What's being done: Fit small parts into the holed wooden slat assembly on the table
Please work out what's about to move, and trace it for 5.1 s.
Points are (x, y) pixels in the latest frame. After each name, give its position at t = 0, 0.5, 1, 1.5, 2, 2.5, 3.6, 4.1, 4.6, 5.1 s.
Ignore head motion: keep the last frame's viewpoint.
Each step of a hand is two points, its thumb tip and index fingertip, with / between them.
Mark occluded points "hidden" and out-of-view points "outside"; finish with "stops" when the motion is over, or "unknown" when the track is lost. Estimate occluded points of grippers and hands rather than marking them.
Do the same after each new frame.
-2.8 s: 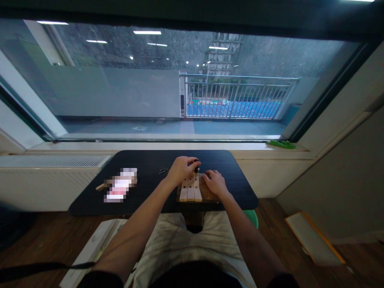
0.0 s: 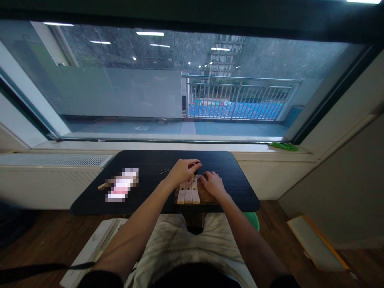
left hand: (200, 165)/(202, 164) (198, 165)/(200, 165) (197, 165)/(199, 166) (197, 164)/(199, 165) (196, 165)/(199, 164) (196, 165)/(199, 165) (194, 164)/(200, 163) (192, 170)/(202, 163) (198, 168)/(202, 163) (199, 167)/(198, 164)

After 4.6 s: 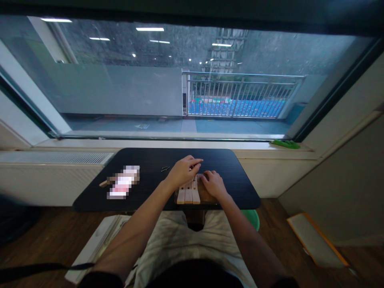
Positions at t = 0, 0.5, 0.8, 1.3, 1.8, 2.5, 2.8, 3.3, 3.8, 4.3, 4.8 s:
right hand: (202, 176)/(203, 175) (202, 175)/(203, 175) (201, 176)/(201, 175) (203, 183)/(199, 182) (202, 185)/(198, 181) (198, 188)/(197, 178) (196, 187)/(195, 180) (201, 186)/(197, 181) stops

